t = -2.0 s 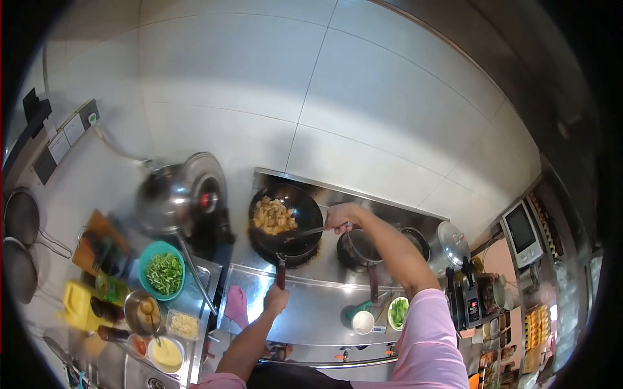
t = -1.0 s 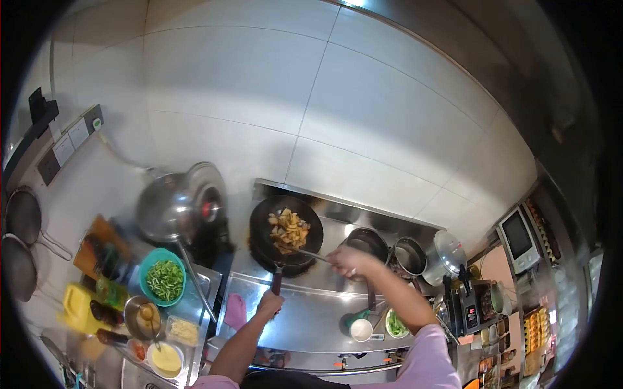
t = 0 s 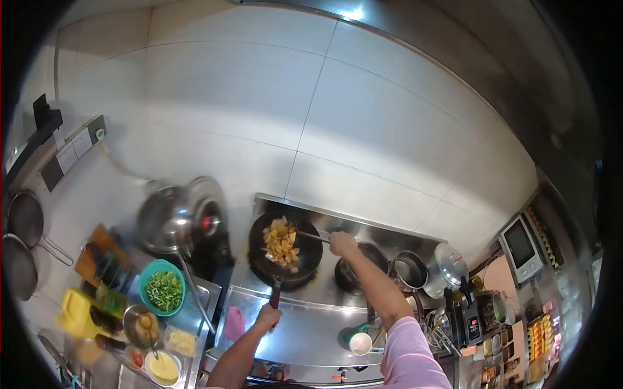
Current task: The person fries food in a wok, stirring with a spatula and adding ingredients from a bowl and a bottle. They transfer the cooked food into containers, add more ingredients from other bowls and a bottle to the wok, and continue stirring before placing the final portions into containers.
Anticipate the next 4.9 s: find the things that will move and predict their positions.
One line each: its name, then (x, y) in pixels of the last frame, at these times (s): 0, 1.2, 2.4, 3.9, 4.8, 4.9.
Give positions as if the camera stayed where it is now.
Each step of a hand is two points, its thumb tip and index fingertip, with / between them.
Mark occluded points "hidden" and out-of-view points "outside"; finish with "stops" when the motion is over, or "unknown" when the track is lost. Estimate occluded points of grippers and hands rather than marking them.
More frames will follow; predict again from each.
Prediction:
long metal spatula: (312, 236) (318, 293) (307, 275) (296, 276) (306, 281) (306, 281)
green bottle with yellow cap: (111, 301) (111, 301) (111, 301) (105, 298) (236, 275) (242, 275)
left hand: (281, 313)/(278, 316) (286, 311)/(280, 315) (242, 328)/(242, 325) (114, 303)/(102, 300) (231, 268)/(237, 264) (236, 266)/(242, 262)
right hand: (334, 246)/(336, 246) (342, 309)/(341, 306) (326, 305)/(325, 302) (301, 306)/(307, 297) (280, 286)/(283, 274) (290, 282)/(293, 272)

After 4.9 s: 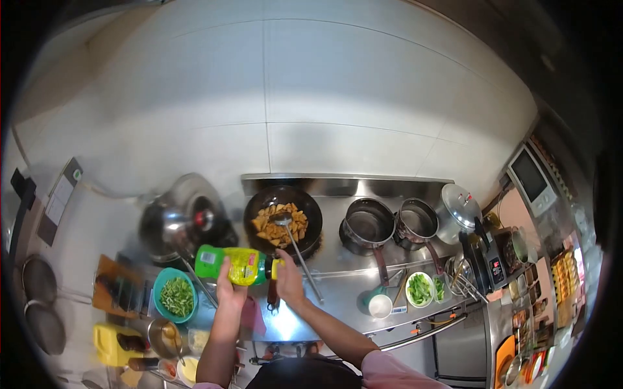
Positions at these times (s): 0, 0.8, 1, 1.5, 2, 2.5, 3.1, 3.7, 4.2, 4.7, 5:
long metal spatula: (300, 257) (325, 223) (323, 226) (310, 228) (302, 244) (302, 244) (309, 253) (313, 227) (302, 227) (287, 216) (302, 248)
green bottle with yellow cap: (233, 265) (281, 156) (271, 163) (267, 165) (201, 245) (105, 316) (130, 319) stops
left hand: (224, 258)/(231, 252) (285, 164)/(274, 157) (276, 170)/(266, 163) (270, 169)/(258, 162) (184, 238)/(193, 232) (118, 315)/(109, 316) (140, 320)/(129, 324) (145, 339)/(133, 335) (187, 329)/(177, 319) (267, 292)/(262, 287) (288, 280)/(287, 285)
right hand: (280, 263)/(282, 251) (329, 263)/(332, 251) (329, 264)/(331, 252) (320, 263)/(323, 251) (282, 244)/(279, 241) (256, 279)/(256, 269) (331, 276)/(331, 271) (332, 241)/(331, 243) (327, 238)/(325, 234) (310, 227)/(306, 224) (336, 257)/(336, 254)

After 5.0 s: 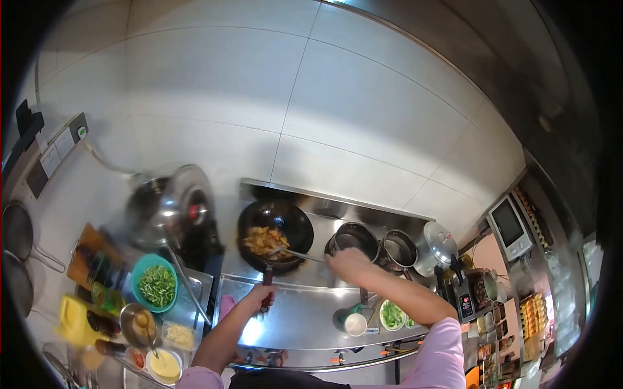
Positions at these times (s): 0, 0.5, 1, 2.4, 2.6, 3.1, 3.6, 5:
long metal spatula: (302, 256) (297, 270) (299, 279) (293, 255) (286, 253) (299, 257) (235, 327) (228, 349)
left hand: (276, 286)/(274, 291) (279, 302)/(276, 306) (277, 305)/(272, 311) (233, 339)/(234, 338) (230, 342)/(232, 341) (192, 353)/(196, 354) (188, 347)/(188, 350) (195, 348)/(195, 351)
right hand: (335, 268)/(333, 265) (325, 297)/(318, 288) (326, 301)/(321, 290) (306, 279)/(305, 273) (303, 280)/(304, 274) (314, 296)/(312, 285) (276, 347)/(269, 336) (267, 363)/(260, 358)

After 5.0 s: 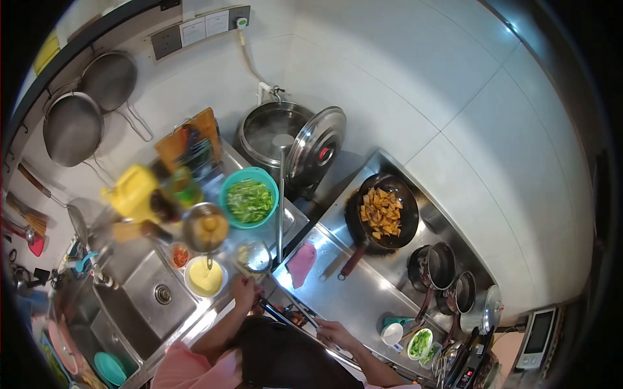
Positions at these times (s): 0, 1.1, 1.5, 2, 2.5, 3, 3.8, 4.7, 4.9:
long metal spatula: (289, 297) (414, 256) (338, 284) (277, 322) (303, 318) (348, 286) (433, 239) (408, 229) (413, 222)
white bowl of yellow paste: (205, 276) (206, 281) (216, 293) (234, 295) (245, 285) (232, 288) (207, 282) stops
left hand: (252, 277)/(249, 280) (192, 289)/(190, 285) (211, 311)/(204, 307) (230, 315)/(223, 313) (239, 304)/(232, 303) (225, 306)/(218, 304) (233, 307)/(234, 305) (273, 298)/(273, 294) (277, 298)/(277, 294)
right hand: (319, 329)/(313, 320) (409, 288)/(417, 275) (368, 325)/(362, 313) (324, 344)/(315, 331) (344, 346)/(334, 336) (380, 332)/(369, 323) (422, 281)/(430, 270) (425, 249)/(425, 251) (431, 243)/(431, 240)

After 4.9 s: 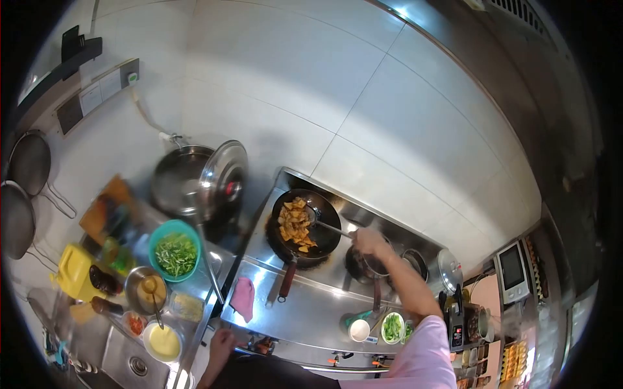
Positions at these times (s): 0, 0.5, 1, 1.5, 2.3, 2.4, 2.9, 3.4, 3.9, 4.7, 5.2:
long metal spatula: (330, 228) (327, 234) (338, 216) (337, 239) (337, 270) (332, 258) (338, 268) (346, 248) (320, 225) (329, 264) (329, 259)
left hand: (232, 337)/(231, 333) (234, 334)/(233, 331) (240, 331)/(239, 328) (300, 278)/(297, 282) (306, 282)/(300, 289) (308, 274)/(302, 282) (300, 281)/(295, 285) (298, 283)/(294, 283) (282, 276)/(275, 275) (192, 247)/(175, 231) (182, 244)/(176, 235)
right hand: (354, 241)/(354, 237) (346, 243)/(345, 243) (359, 226)/(361, 225) (361, 260)/(357, 253) (358, 292)/(354, 285) (350, 282)/(345, 276) (358, 288)/(355, 283) (360, 256)/(359, 259) (335, 246)/(330, 238) (350, 294)/(349, 279) (348, 290)/(348, 275)

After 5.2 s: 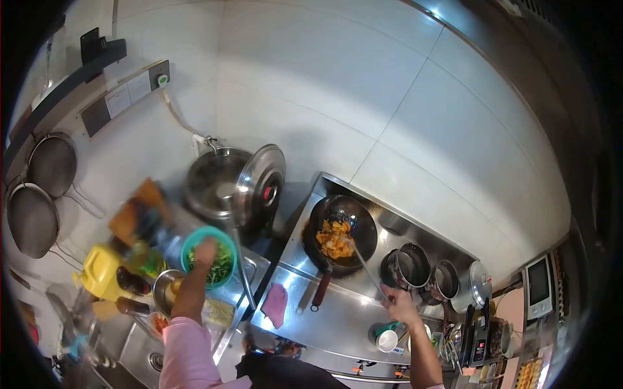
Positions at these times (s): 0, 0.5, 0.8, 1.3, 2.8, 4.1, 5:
long metal spatula: (368, 271) (370, 273) (376, 269) (366, 252) (373, 237) (378, 271) (375, 242)
handful of sliced green peppers: (205, 249) (201, 253) (200, 251) (213, 249) (362, 241) hidden hidden
left hand: (216, 248)/(210, 239) (212, 253)/(206, 244) (211, 248)/(206, 244) (224, 240)/(221, 240) (340, 216)/(341, 220) (296, 359)/(295, 356) (300, 357)/(296, 351)
right hand: (385, 303)/(386, 288) (386, 304)/(387, 286) (391, 305)/(391, 291) (366, 288)/(368, 275) (377, 259)/(372, 252) (400, 287)/(391, 277) (396, 262)/(396, 256)

